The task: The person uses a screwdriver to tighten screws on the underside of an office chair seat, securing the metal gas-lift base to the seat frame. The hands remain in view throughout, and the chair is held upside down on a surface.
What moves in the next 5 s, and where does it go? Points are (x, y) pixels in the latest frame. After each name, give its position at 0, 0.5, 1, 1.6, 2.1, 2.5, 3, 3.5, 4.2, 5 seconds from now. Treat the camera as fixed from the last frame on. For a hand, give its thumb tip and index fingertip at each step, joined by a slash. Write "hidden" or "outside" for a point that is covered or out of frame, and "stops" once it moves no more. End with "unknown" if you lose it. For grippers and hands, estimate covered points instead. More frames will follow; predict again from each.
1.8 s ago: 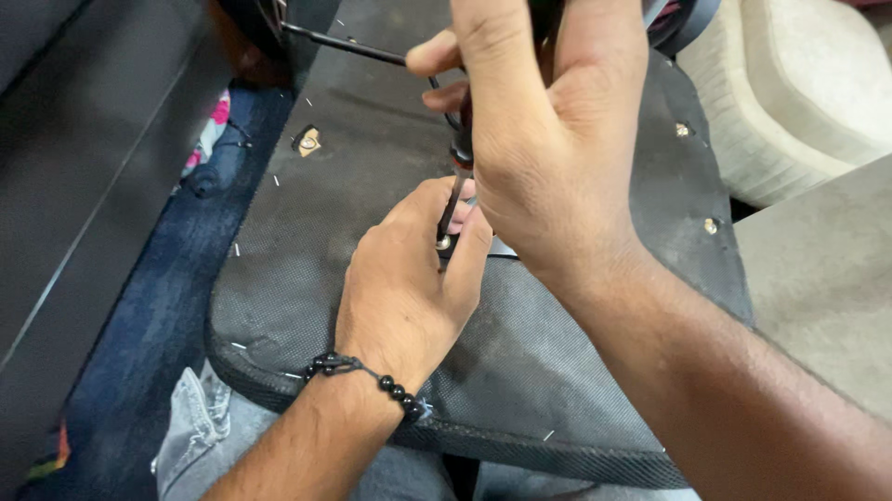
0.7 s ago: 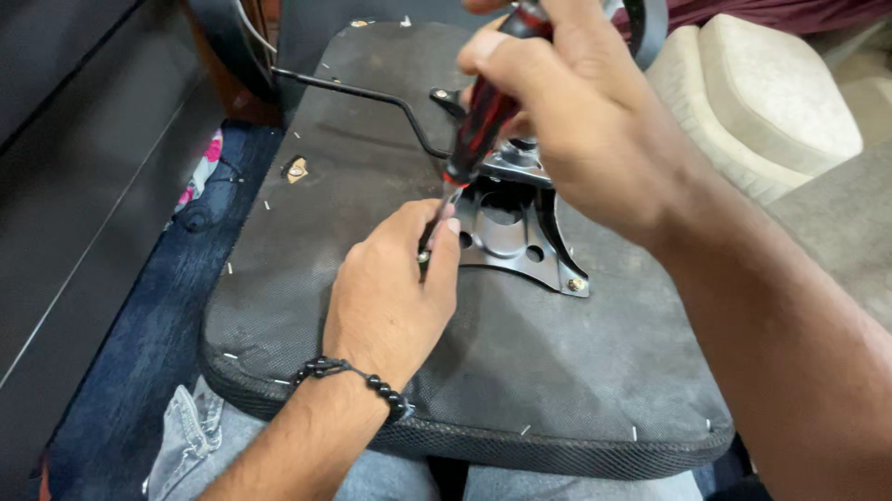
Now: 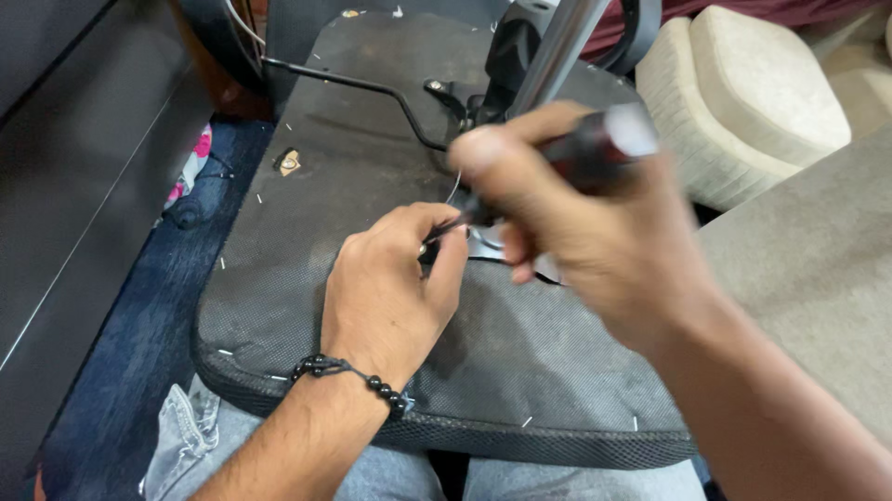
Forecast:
red and black screwdriver: (560, 161) (577, 265) (568, 326) (515, 373) (539, 325) (524, 354) (534, 337) (544, 324) (516, 345) (537, 334)
left hand: (455, 236)/(448, 223) (452, 239)/(443, 219) (458, 239)/(440, 213) (461, 236)/(442, 220) (459, 245)/(467, 231) (462, 247)/(465, 232) (463, 253)/(461, 237) (466, 253)/(463, 234) (475, 285)/(481, 251) (481, 278)/(481, 246)
right hand: (489, 140)/(493, 182) (626, 272)/(585, 258) (594, 343)/(568, 316) (514, 326)/(510, 380) (560, 306)/(513, 318) (517, 312)/(500, 344) (531, 286)/(496, 326) (543, 294)/(505, 317) (516, 298)/(486, 332) (533, 281)/(494, 315)

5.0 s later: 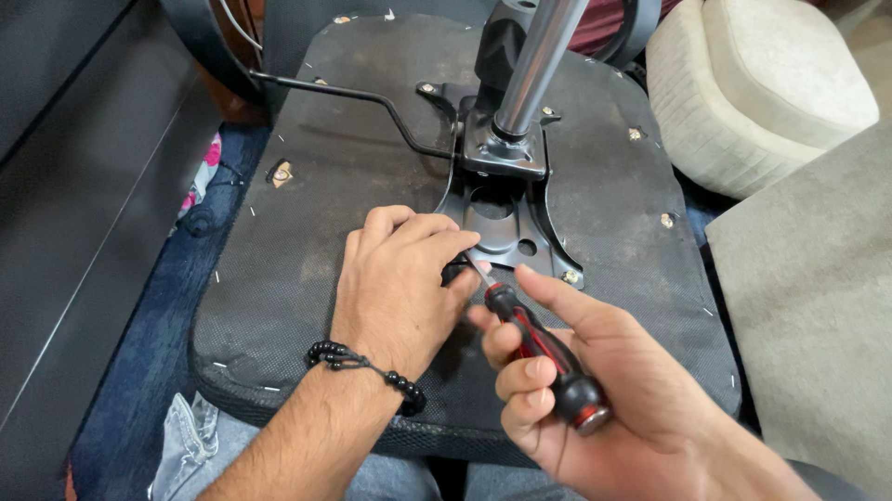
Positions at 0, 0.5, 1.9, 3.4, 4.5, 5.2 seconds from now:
red and black screwdriver: (524, 328) (520, 311) (518, 314) (533, 305) (513, 340) (690, 350)
left hand: (472, 274)/(471, 241) (471, 272)/(473, 244) (470, 274)/(469, 247) (475, 267)/(472, 240) (469, 273)/(468, 240) (489, 261)/(472, 239)
right hand: (518, 275)/(480, 310) (520, 302)/(509, 314) (506, 326)/(509, 356) (528, 324)/(553, 335) (481, 285)/(495, 344) (702, 379)/(702, 346)

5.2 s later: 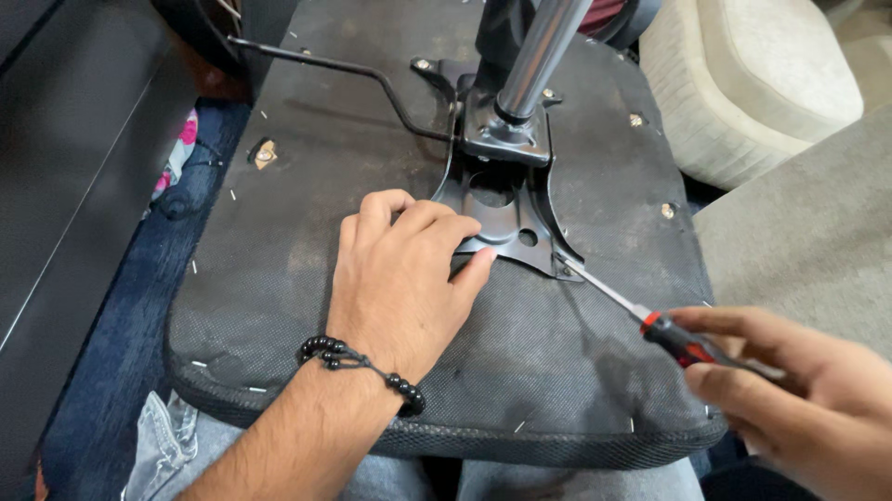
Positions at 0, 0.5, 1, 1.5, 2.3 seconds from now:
red and black screwdriver: (683, 347) (780, 257) (759, 223) (746, 187) (726, 168)
left hand: (488, 255)/(471, 231) (591, 288)/(582, 262) (591, 284)/(584, 268) (592, 277)/(576, 262) (638, 266)/(624, 234)
right hand: (695, 375)/(695, 342) (853, 240)/outside (824, 197)/(864, 158) (818, 159)/(832, 107) (658, 200)/(698, 204)

